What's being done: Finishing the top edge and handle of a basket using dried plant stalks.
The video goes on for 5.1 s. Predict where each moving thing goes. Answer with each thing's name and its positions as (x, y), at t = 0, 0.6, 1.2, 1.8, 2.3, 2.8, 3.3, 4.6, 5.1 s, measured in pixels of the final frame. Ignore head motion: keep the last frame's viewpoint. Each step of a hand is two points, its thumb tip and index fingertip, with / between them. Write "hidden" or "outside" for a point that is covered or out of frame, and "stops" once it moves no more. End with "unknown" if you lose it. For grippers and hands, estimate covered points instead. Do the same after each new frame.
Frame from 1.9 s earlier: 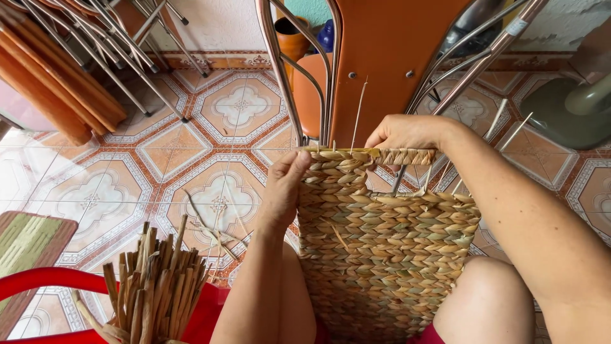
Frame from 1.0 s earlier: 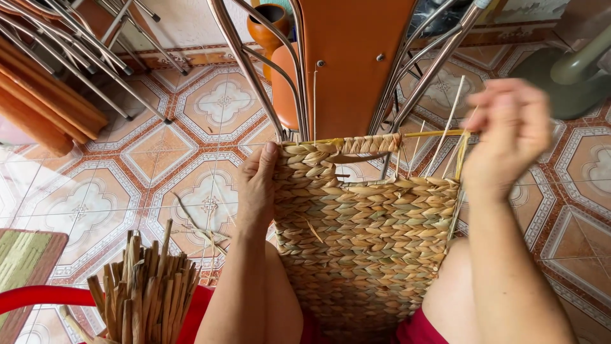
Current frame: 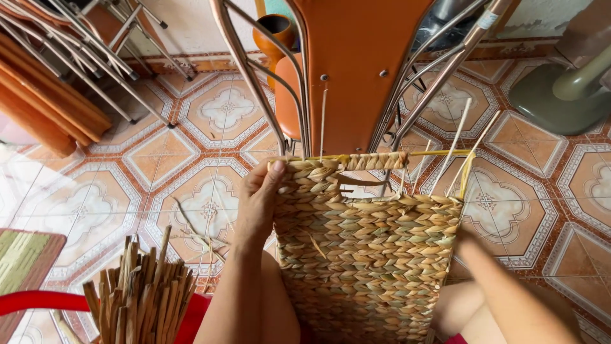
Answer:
metal scissors: hidden (403, 188) (382, 192) (388, 180) (353, 153) (354, 150) (377, 175) (341, 229) (353, 235)
left hand: (276, 161)/(292, 170) (301, 167)/(283, 151) (324, 169)/(314, 167) (263, 145)/(254, 138) (321, 115)/(320, 112) (299, 106)/(296, 100) (290, 151)/(286, 147) (292, 220)/(292, 217) (250, 197)/(244, 188)
right hand: (448, 221)/(448, 209) (399, 220)/(410, 182) (394, 223)/(392, 190) (395, 214)/(389, 178) (357, 190)/(357, 141) (370, 173)/(360, 145) (389, 204)/(385, 168) (365, 251)/(346, 220) (373, 255)/(361, 227)

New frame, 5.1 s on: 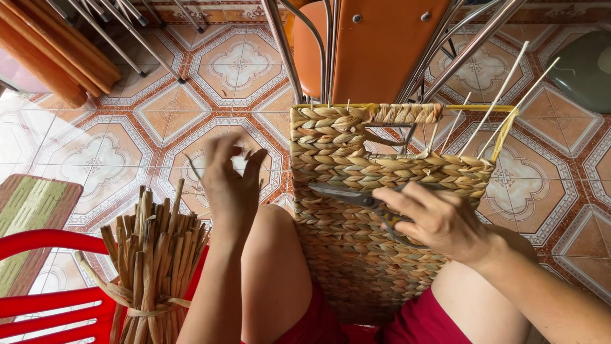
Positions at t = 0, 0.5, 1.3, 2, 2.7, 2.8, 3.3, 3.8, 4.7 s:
woven basket panel: (374, 218) (374, 210) (374, 209) (374, 209) (375, 212) (373, 213) (377, 200) (378, 207) (377, 207)
metal scissors: (370, 202) (395, 184) (390, 187) (357, 204) (391, 202) (385, 204) (563, 106) hidden hidden
left hand: (266, 153)/(260, 142) (327, 176)/(326, 165) (316, 204)/(309, 183) (312, 196)/(306, 189) (325, 200)/(320, 190) (329, 202)/(324, 192) (287, 127)/(280, 111) (299, 125)/(312, 120) (292, 134)/(304, 127)
right hand: (389, 223)/(380, 193) (416, 209)/(405, 175) (406, 210)/(401, 177) (384, 224)/(362, 195) (413, 224)/(398, 193) (410, 226)/(392, 195) (518, 125)/(543, 109) (438, 162)/(429, 154) (545, 80)/(531, 84)

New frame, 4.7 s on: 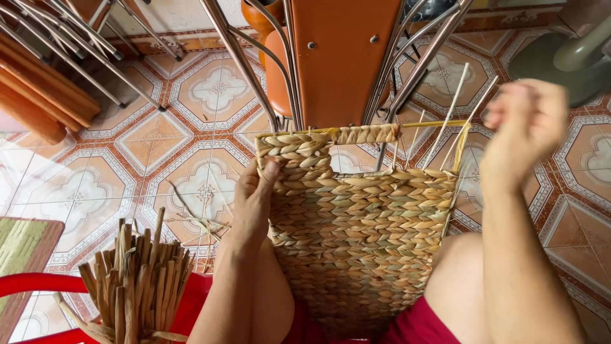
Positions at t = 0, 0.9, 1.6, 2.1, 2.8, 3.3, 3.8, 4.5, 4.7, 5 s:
woven basket panel: (355, 227) (353, 230) (356, 231) (369, 233) (360, 231) stops
dried plant stalk: hidden hidden (81, 62) (448, 108) (450, 167) (453, 170) (414, 165) (464, 242) (471, 260) (407, 172)
left hand: (268, 162)/(280, 154) (127, 280)/(113, 277) (99, 80)/(100, 83) (411, 75)/(414, 48) (388, 166)/(385, 170) (387, 166)/(390, 167) (388, 165)/(388, 166) (367, 155)/(358, 164) (373, 164)/(358, 172) (362, 180)/(346, 184)
right hand: (497, 94)/(486, 98) (325, 185)/(336, 178) (329, 187)/(339, 177) (450, 122)/(425, 131) (478, 182)/(483, 175) (473, 181)/(483, 186) (414, 168)/(413, 167) (410, 168)/(403, 160) (410, 170)/(413, 167) (413, 179)/(417, 175)

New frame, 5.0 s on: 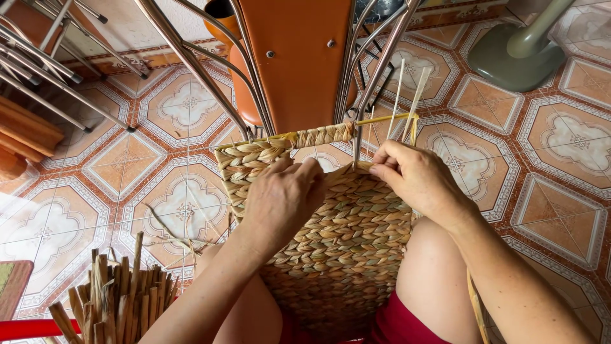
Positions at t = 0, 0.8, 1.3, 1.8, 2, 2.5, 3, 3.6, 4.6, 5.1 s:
dried plant stalk: (367, 166) (358, 163) (374, 174) (384, 169) (379, 172) (384, 142) (377, 164) (378, 178) (385, 173) (385, 162)
left hand: (323, 179)/(308, 185) (339, 199)/(337, 190) (352, 176)/(355, 161) (354, 164)/(357, 156) (354, 169)/(353, 159) (357, 158)/(355, 151) (361, 149)/(360, 149) (358, 150)/(354, 150) (369, 151)/(362, 149) (365, 147)/(360, 145)
right hand: (375, 171)/(378, 167) (367, 167)/(374, 165) (374, 194)/(371, 194) (384, 162)/(371, 147) (365, 169)/(356, 153) (378, 171)/(375, 167) (396, 162)/(407, 160) (394, 188)/(400, 186) (425, 157)/(415, 143) (419, 159)/(421, 159)

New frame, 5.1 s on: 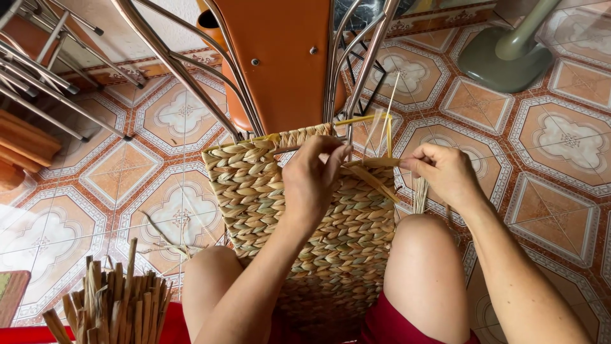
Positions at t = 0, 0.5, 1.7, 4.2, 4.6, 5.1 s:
dried plant stalk: (374, 167) (381, 160) (382, 177) (390, 187) stops
dried plant stalk: hidden hidden hidden hidden (479, 173) (472, 154)
left hand: (351, 152)/(348, 151) (377, 162)/(367, 159) (120, 211)/(119, 199) (378, 158)/(375, 153) (371, 172)/(373, 159) (369, 155)/(364, 148)
right hand: (407, 164)/(409, 164) (397, 163)/(392, 153) (394, 162)/(396, 160) unknown

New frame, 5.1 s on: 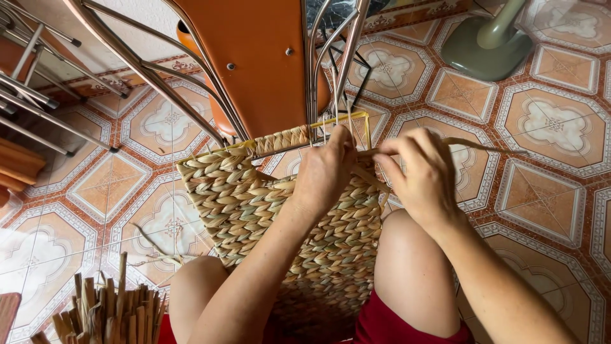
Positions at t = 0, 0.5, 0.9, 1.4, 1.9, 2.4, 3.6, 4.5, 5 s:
dried plant stalk: (370, 179) (388, 144) (366, 107) (347, 111) (350, 103) (440, 129) (345, 232) (364, 222) (354, 223)
dried plant stalk: (449, 142) (404, 156) (430, 155) (383, 162) (390, 165) (415, 180) (376, 169) (342, 131) (285, 157)
left hand: (351, 151)/(345, 144) (373, 159)/(365, 158) (361, 162)/(354, 160) (357, 144)/(352, 154) (343, 137)/(339, 129) (387, 158)/(377, 139) (364, 141)/(352, 136) (362, 176)/(361, 170) (290, 213)/(288, 219)
right hand: (374, 164)/(382, 157) (406, 134)/(405, 129) (364, 139)/(368, 131) (369, 135)/(360, 125) (380, 123)/(375, 123) (495, 103)/(483, 101) (376, 155)/(369, 141) (373, 158)/(364, 150) (369, 169)/(364, 156)

